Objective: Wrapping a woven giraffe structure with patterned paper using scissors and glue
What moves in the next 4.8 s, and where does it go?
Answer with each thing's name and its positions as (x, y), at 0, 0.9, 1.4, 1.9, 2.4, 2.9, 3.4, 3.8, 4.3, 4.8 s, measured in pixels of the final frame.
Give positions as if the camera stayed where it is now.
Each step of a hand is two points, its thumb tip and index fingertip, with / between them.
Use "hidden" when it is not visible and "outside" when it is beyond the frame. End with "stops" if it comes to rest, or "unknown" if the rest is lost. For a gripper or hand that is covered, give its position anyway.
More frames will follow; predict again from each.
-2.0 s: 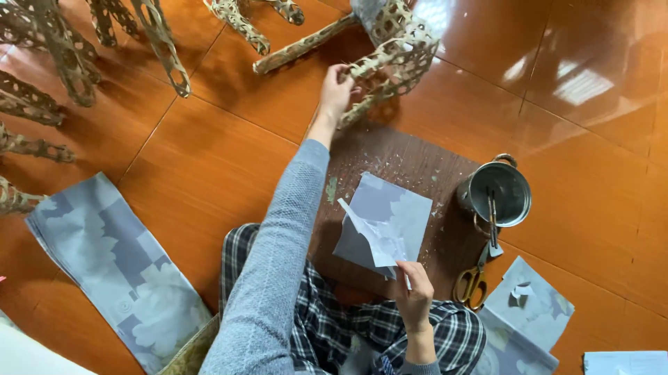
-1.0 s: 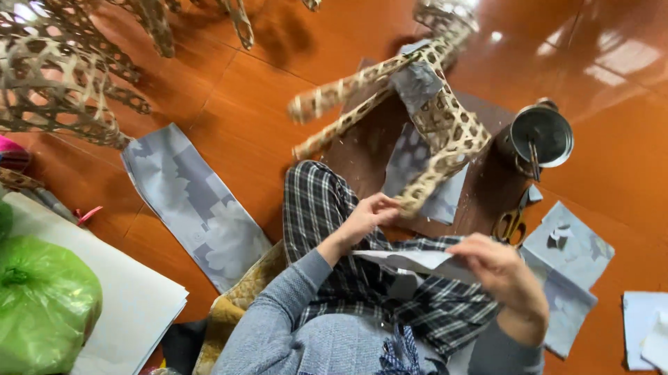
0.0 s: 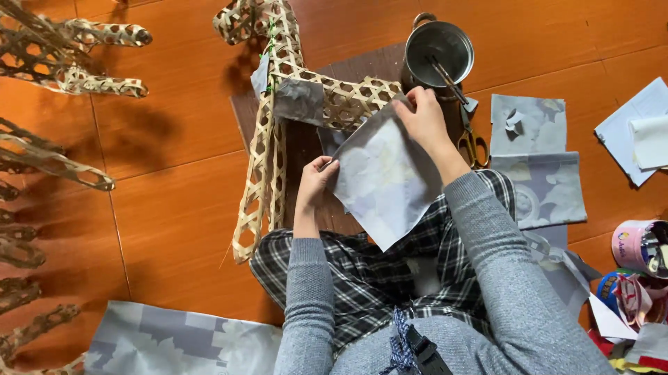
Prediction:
woven bamboo giraffe frame: (313, 99) (310, 102) (304, 107) (300, 110) (300, 110) (296, 109) (287, 108) (290, 112) (294, 108) (301, 107)
grey patterned paper square: (384, 177) (373, 157) (371, 168) (379, 139) (374, 144) (375, 145) (367, 152) (369, 156) (374, 152) (380, 150)
thin glue applicator stick: (447, 78) (447, 78) (447, 78) (447, 78) (447, 78) (438, 70) (438, 118) (430, 167) (434, 174) (446, 173)
left hand: (341, 162)/(339, 161) (341, 154)/(341, 165) (329, 153)/(319, 142) (392, 155)/(360, 136) (377, 149)/(371, 144) (373, 153)/(374, 152) (358, 144)/(368, 152) (358, 146)/(371, 150) (363, 145)/(378, 144) (366, 133)/(350, 132)
right hand: (393, 107)/(406, 102) (370, 143)/(401, 121) (357, 152)/(389, 131) (395, 137)/(373, 148) (390, 199)/(373, 197) (441, 92)/(441, 92) (463, 151)/(454, 141) (452, 201)/(447, 190) (464, 206)/(453, 200) (468, 206)/(457, 200)

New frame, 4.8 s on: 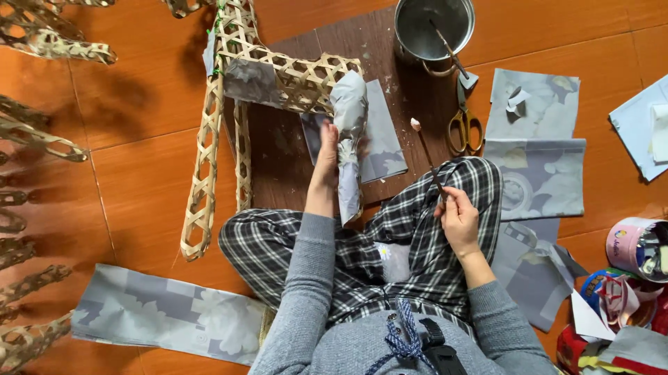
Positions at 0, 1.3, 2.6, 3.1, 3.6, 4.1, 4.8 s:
woven bamboo giraffe frame: (273, 81) (295, 15) (240, 99) stops
grey patterned paper square: (349, 135) (385, 41) (370, 73) stops
grey patterned paper square: (374, 133) (374, 133) (345, 142) (342, 141) (344, 136) (346, 140) (340, 137)
thin glue applicator stick: (429, 161) (423, 36) (417, 99) (358, 131) (339, 205) (398, 171) (366, 135)
thin glue applicator stick: (449, 49) (449, 49) (427, 96) (366, 126) (346, 200) (402, 169) (371, 132)
left hand: (337, 115)/(329, 111) (261, 142)/(231, 129) (318, 171)/(315, 171) (327, 173)/(324, 169) (326, 168)/(327, 168) stops
right hand: (452, 197)/(440, 190) (412, 76)/(417, 55) (431, 131)/(418, 127) (388, 161)/(379, 138) (372, 240)/(363, 216) (409, 203)/(407, 179) (385, 169)/(376, 143)

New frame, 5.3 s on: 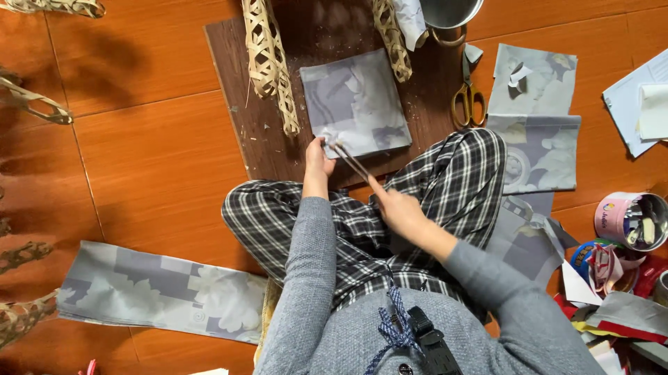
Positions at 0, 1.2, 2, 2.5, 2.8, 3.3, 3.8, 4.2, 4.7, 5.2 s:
woven bamboo giraffe frame: (264, 44) (264, 44) (264, 44) outside (282, 10) (280, 16) (297, 11) (297, 14) (305, 20) (300, 18)
grey patterned paper square: (354, 104) (353, 106) (342, 85) (381, 181) (388, 236) (332, 139) (316, 104) (302, 86) (302, 111) (298, 100)
thin glue applicator stick: (350, 162) (393, 58) (452, 17) stops
thin glue applicator stick: (354, 160) (396, 56) (456, 16) stops
left hand: (326, 136)/(328, 137) (331, 130)/(330, 131) (296, 95)/(307, 101) (299, 21)/(295, 27) (325, 106)/(335, 109) (258, 119)/(273, 114) (270, 59)/(263, 53) (268, 60)/(260, 36) (265, 62)/(249, 37) (280, 62)/(254, 58)
right hand: (380, 202)/(369, 178) (422, 84)/(422, 77) (373, 101)/(366, 98) (422, 183)/(408, 184) (427, 198)/(415, 205) (274, 75)/(295, 74) (262, 44)/(272, 38) (276, 101)/(274, 64) (287, 109)/(286, 86) (277, 98)/(283, 78)

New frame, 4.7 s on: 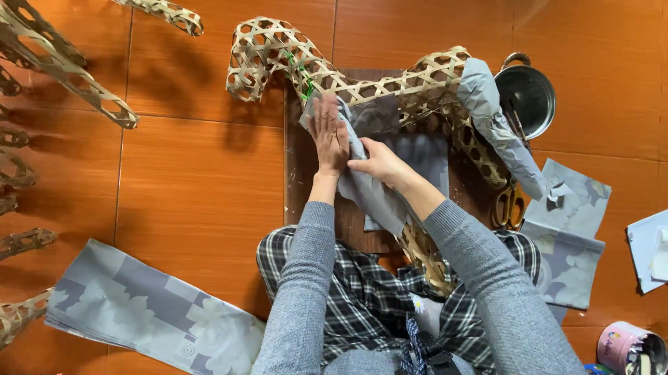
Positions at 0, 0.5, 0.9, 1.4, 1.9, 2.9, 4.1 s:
woven bamboo giraffe frame: (388, 96) (384, 93) (390, 94) (388, 95) (390, 97) (387, 94) (442, 49)
grey patterned paper square: (365, 177) (365, 167) (363, 164) (364, 161) (361, 154) (361, 160) (416, 121)
left hand: (342, 122)/(334, 97) (357, 127)/(330, 113) (351, 124)/(327, 111) (349, 123)/(325, 113) (357, 153)/(385, 155) (362, 134)/(361, 136) (373, 244)/(390, 233)
right hand: (348, 167)/(350, 145) (343, 157)/(352, 139) (423, 149)/(406, 175) (389, 142)/(370, 144) (364, 165)/(358, 128) (366, 199)/(376, 181) (499, 305)/(460, 230)

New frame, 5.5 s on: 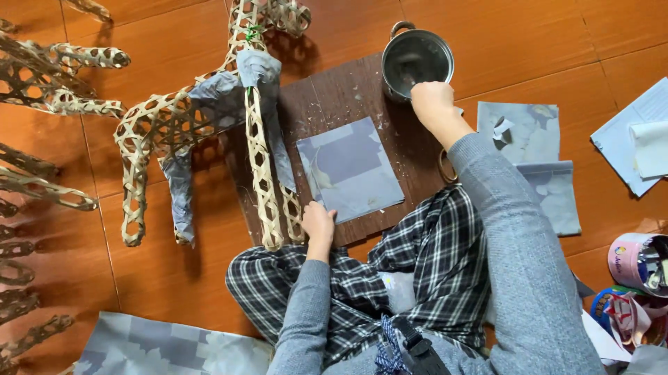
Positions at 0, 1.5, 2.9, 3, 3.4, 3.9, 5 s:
thin glue applicator stick: (414, 83) (311, 179) (295, 148) (287, 147) (292, 151) (289, 155) (366, 152)
thin glue applicator stick: (417, 82) (316, 175) (298, 145) (291, 143) (295, 148) (292, 152) (372, 150)
left hand: (336, 212)/(316, 208) (326, 197)/(322, 197) (318, 197)/(319, 197) (319, 196)/(321, 196) (319, 197)/(322, 196) (321, 200)/(324, 198) (323, 202)/(323, 201)
right hand: (425, 98)/(424, 104) (344, 211)/(330, 194) (320, 180)/(311, 163) (312, 180)/(302, 163) (313, 184)/(304, 168) (306, 189)/(298, 173) (390, 195)/(383, 169)

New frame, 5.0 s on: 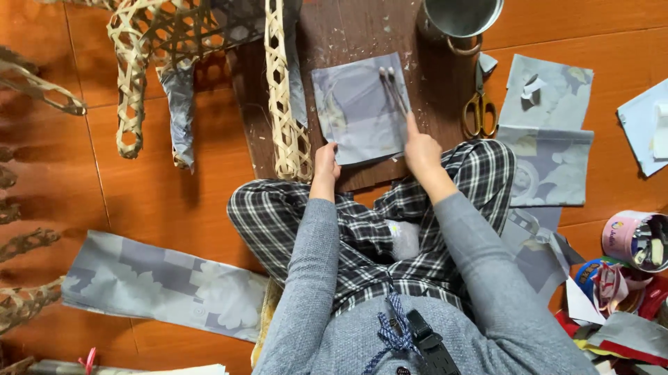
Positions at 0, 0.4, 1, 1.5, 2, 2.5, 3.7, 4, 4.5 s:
woven bamboo giraffe frame: (204, 26) (204, 26) (204, 26) (195, 27) (226, 34) (236, 35) stops
grey patterned paper square: (360, 109) (364, 108) (369, 103) (405, 176) (350, 145) (306, 65) (312, 76) (321, 74) (330, 66)
thin glue applicator stick: (394, 94) (425, 50) (470, 31) stops
thin glue applicator stick: (400, 93) (429, 48) (474, 30) stops
left hand: (338, 144)/(336, 145) (340, 140)/(338, 141) (347, 125)/(346, 133) (277, 76)/(295, 73) (283, 80)/(309, 84) (254, 81)/(251, 78) (321, 2)/outside (324, 22)/outside (326, 25)/outside
right hand: (413, 142)/(409, 114) (434, 95)/(435, 79) (369, 149)/(357, 134) (449, 180)/(437, 183) (329, 49)/(330, 48) outside (301, 29)/outside (344, 70)/(332, 76) (353, 50)/(326, 43)

